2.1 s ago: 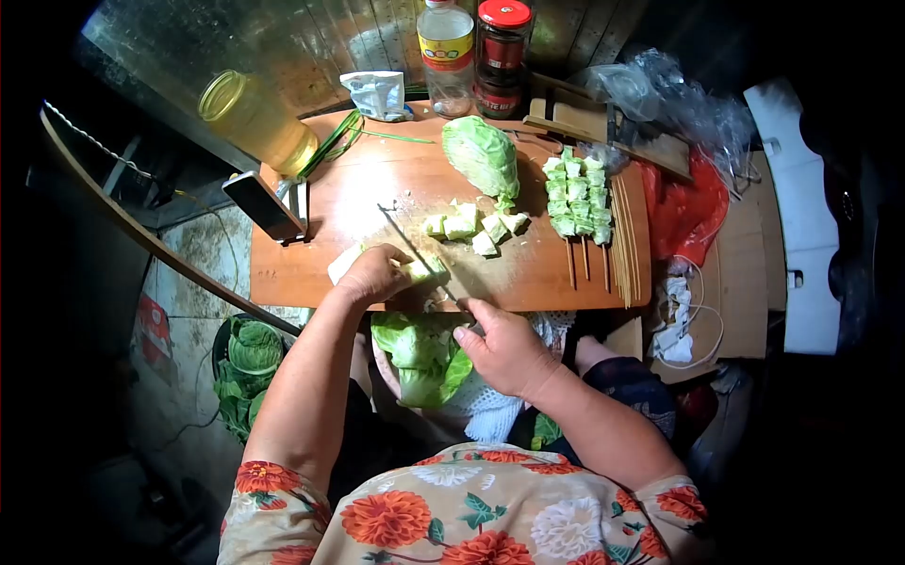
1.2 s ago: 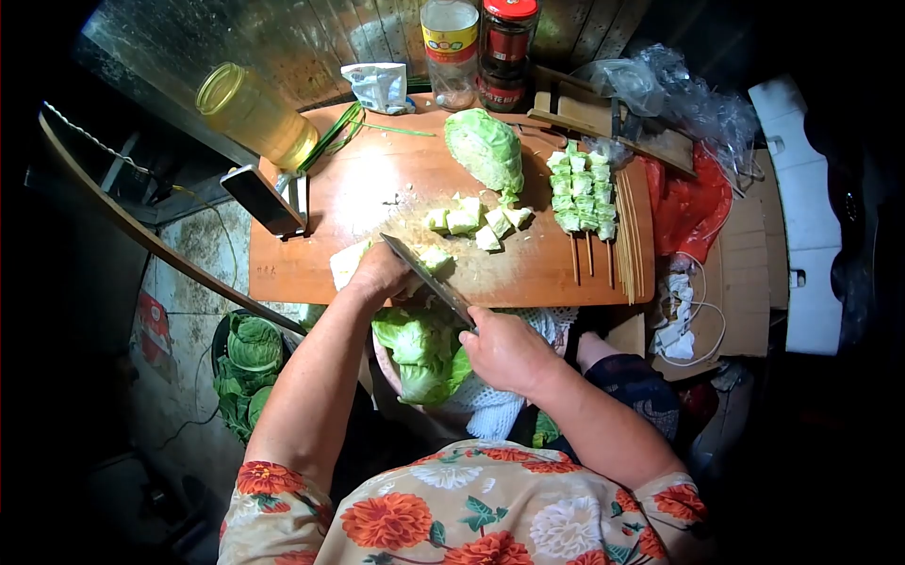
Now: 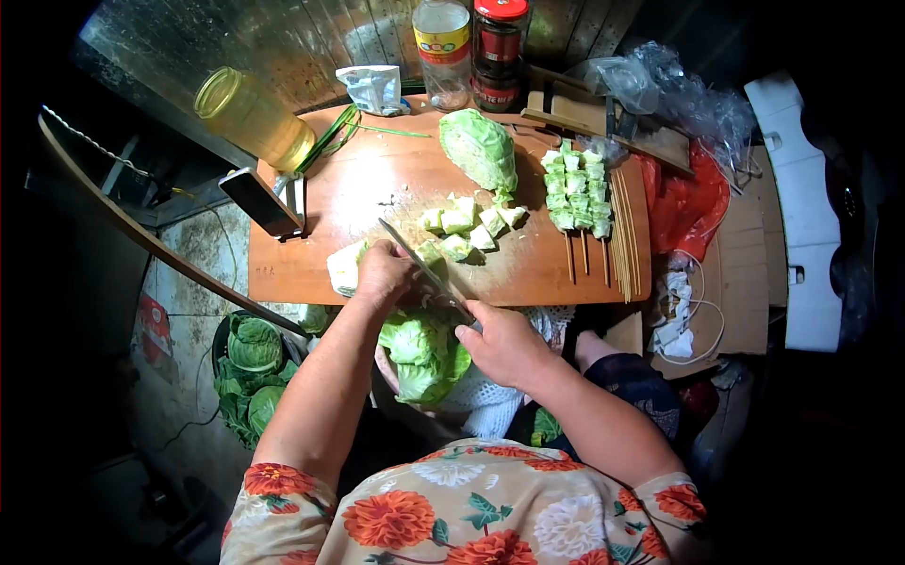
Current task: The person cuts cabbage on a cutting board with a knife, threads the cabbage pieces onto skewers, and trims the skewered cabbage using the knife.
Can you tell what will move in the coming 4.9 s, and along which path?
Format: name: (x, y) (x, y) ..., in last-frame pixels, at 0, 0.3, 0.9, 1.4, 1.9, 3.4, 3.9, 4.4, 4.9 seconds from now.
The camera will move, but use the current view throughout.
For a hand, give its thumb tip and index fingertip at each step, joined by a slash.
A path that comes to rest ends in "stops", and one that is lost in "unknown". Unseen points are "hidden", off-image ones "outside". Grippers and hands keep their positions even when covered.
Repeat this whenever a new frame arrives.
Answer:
kitchen cleaver: (428, 273) (435, 277) (425, 265) (428, 249) (419, 250) (375, 288) (366, 272) (392, 247) (410, 289)
cabbage strip: (423, 258) (422, 258) (416, 255) (410, 243) (408, 246) hidden hidden hidden hidden
pale cabbage wedge: (345, 267) (345, 267) (345, 267) (345, 267) (363, 275) (369, 272) (370, 271) (372, 267) (333, 268)
left hand: (416, 259)/(406, 262) (411, 257)/(406, 262) (413, 260)/(406, 259) (408, 241)/(402, 236) (377, 227)/(384, 218) (364, 275)/(350, 267) (362, 273)/(350, 264) (362, 269)/(369, 247) (398, 286)/(388, 270)
right hand: (461, 327)/(466, 301) (464, 330)/(474, 323) (449, 311)/(455, 298) (448, 300)/(453, 288) (446, 315)/(449, 294) (406, 338)/(421, 333) (392, 313)/(404, 307) (415, 308)/(417, 291) (444, 347)/(451, 321)

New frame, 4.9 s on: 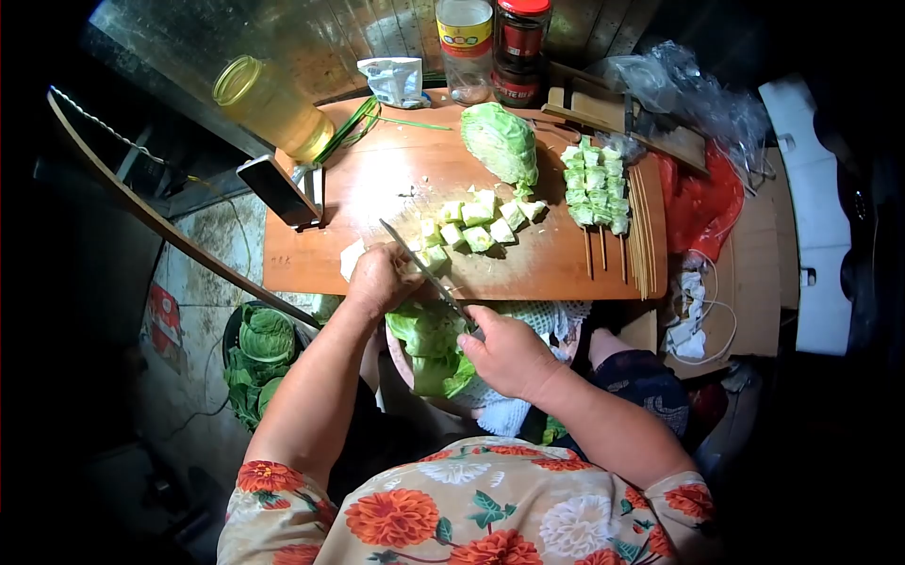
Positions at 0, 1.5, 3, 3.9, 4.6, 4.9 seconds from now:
kitchen cleaver: (431, 278) (432, 277) (417, 276) (416, 261) (406, 265) (400, 272)
left hand: (417, 277)/(407, 261) (422, 265)/(413, 268) (414, 278)/(402, 280) (398, 274)/(401, 263) (343, 264)/(366, 241) (343, 273)/(352, 257)
right hand: (464, 338)/(472, 311) (466, 325)/(476, 312) (447, 321)/(452, 311) (447, 322)/(449, 297) (438, 329)/(445, 301) (430, 333)/(437, 312)

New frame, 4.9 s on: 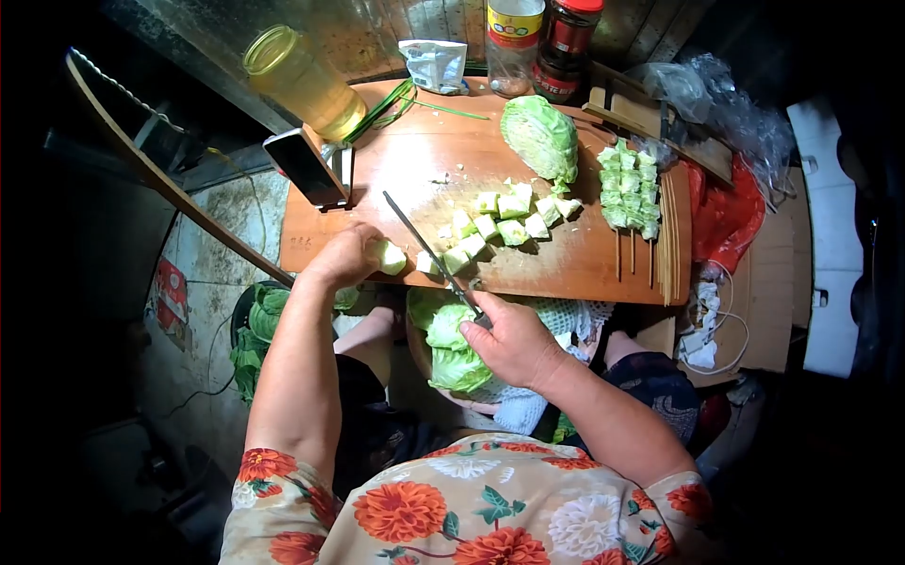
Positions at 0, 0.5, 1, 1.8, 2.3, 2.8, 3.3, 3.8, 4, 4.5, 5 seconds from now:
kitchen cleaver: (438, 261) (427, 286) (419, 288) (418, 272) (407, 289) (404, 284) (400, 285) (402, 288) (403, 289) (406, 283) (404, 265)
left hand: (370, 258)/(380, 242) (392, 268)/(391, 291) (396, 269)/(398, 290) (383, 257)/(383, 259) (392, 262)/(383, 261) (390, 259)/(381, 261) (387, 261)/(388, 256) (388, 264)/(383, 263) stops
right hand: (466, 326)/(473, 305) (447, 347)/(452, 331) (443, 348)/(451, 326) (433, 327)/(442, 313) (437, 345)/(445, 319) (433, 342)/(441, 317) (432, 344)/(438, 321) unknown

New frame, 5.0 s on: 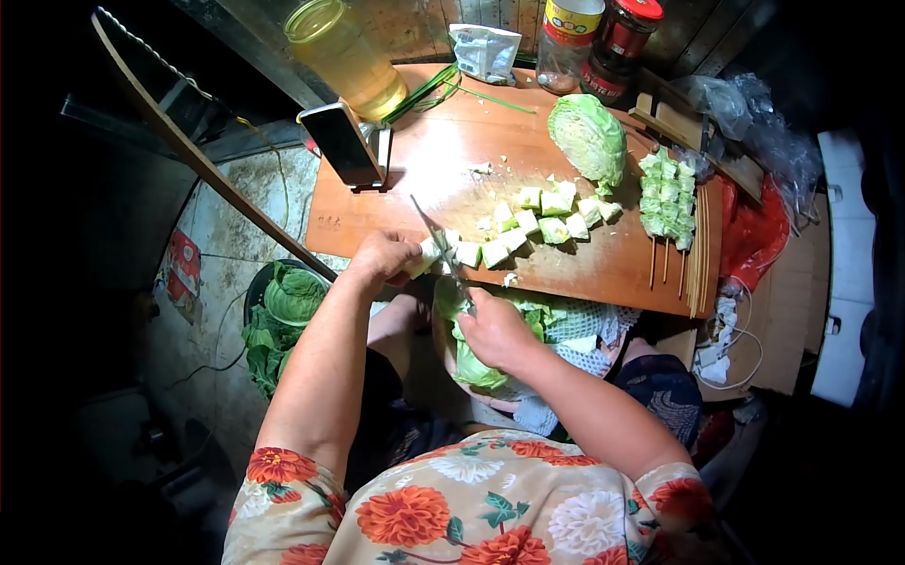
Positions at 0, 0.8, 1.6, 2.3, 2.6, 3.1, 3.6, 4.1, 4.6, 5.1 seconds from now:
kitchen cleaver: (444, 254) (445, 274) (436, 271) (532, 343) (539, 344) stops
square cabbage chunk: hidden hidden hidden (576, 197) (614, 194) (610, 199) (580, 179) (531, 161) (530, 154) (592, 192)
pair of bamboo skewers: hidden hidden hidden hidden hidden (697, 257) (715, 256) (616, 277) (615, 281) (641, 284)
left hand: (419, 251)/(414, 251) (420, 242)/(416, 242) (404, 242)/(398, 239) (556, 206)/(558, 184) (613, 205)/(605, 184) (607, 207)/(604, 189) (585, 198)/(566, 169) (528, 178)/(523, 155) (535, 179)/(513, 135) (598, 221)/(588, 167)
right hand: (463, 315)/(469, 298) (473, 333)/(482, 319) (470, 320)/(477, 313) (572, 367)/(570, 353) (712, 261)/(713, 267) (701, 273)/(706, 279) (699, 268)/(697, 262) (620, 331)/(622, 323) (607, 323)/(616, 327) (624, 320)/(629, 325)

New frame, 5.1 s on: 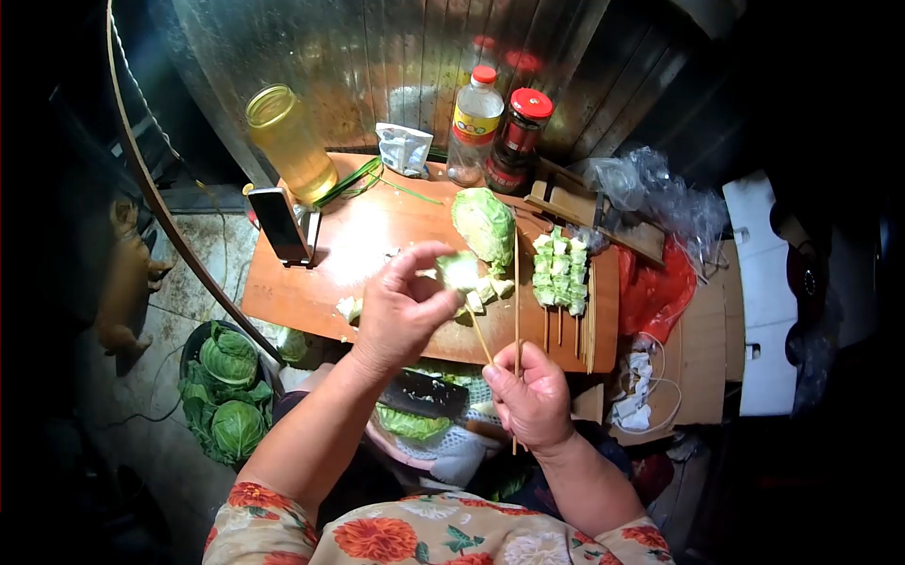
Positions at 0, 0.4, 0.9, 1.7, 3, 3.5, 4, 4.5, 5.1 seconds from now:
square cabbage chunk: (457, 271) (457, 287) (470, 321) (439, 323) (422, 338) (438, 332) (490, 300) (542, 277) (546, 280)
pair of bamboo skewers: (502, 339) (488, 327) (487, 321) (456, 318) (441, 329) (458, 323) (507, 304) (555, 268) (561, 278)
small pale cabbage piece: hidden hidden hidden hidden hidden hidden (462, 341) (507, 304) (496, 326)
left hand: (460, 292)/(455, 253) (459, 308)/(447, 268) (465, 347)/(461, 304) (380, 389)/(380, 388) (377, 376)/(376, 372) (373, 376)/(369, 367) (457, 348)/(463, 322) (503, 307)/(506, 293) (493, 315)/(493, 313)
right hand: (488, 367)/(494, 371) (491, 352)/(478, 365) (484, 345)/(481, 365) (453, 350)/(449, 362) (440, 365)/(446, 375) (454, 364)/(458, 371) (484, 335)/(481, 329) (526, 316)/(526, 301) (534, 319)/(525, 308)

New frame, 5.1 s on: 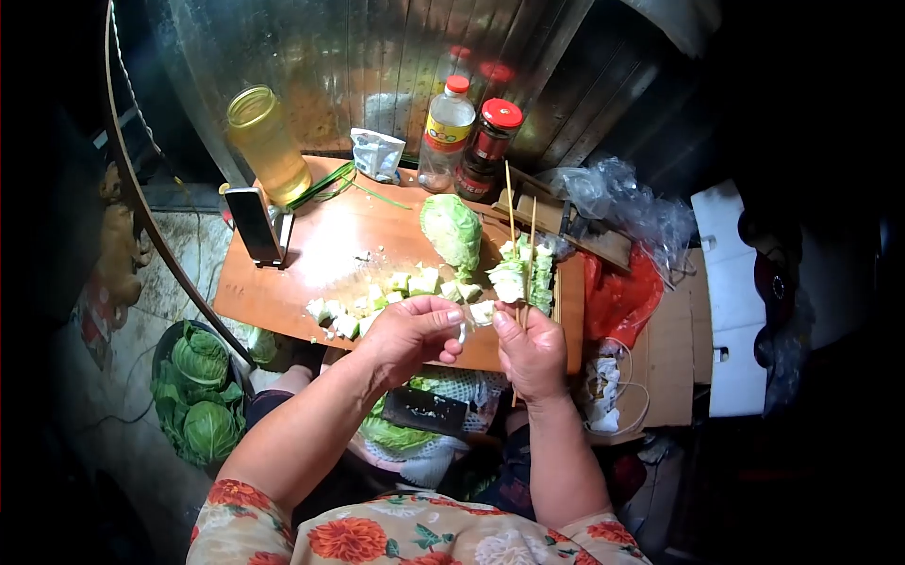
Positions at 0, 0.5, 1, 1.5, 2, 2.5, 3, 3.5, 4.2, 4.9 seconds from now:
square cabbage chunk: (509, 281) (474, 294) (477, 292) (496, 287) (471, 305) (496, 295) (479, 303) stops
pair of bamboo skewers: (523, 280) (486, 288) (488, 287) (509, 282) (467, 289) (510, 285) (491, 289) (482, 290) (480, 289) (489, 288)
small pale cabbage piece: (461, 325) (453, 328) (451, 319) (441, 313) (453, 323) (453, 318) (454, 323) (454, 321) stops
left hand: (457, 314)/(458, 313) (446, 303)/(442, 304) (441, 320)/(451, 301) (435, 314)/(441, 301) (450, 331)/(451, 321) (450, 323)/(451, 305) (454, 334)/(456, 312) (445, 322)/(450, 309) stops
right hand: (497, 318)/(488, 308) (465, 332)/(464, 327) (467, 329)/(465, 325) (478, 322)/(479, 319) (458, 336)/(483, 345) (468, 336)/(471, 323) (465, 339)/(471, 324) (456, 345)/(477, 341) stops

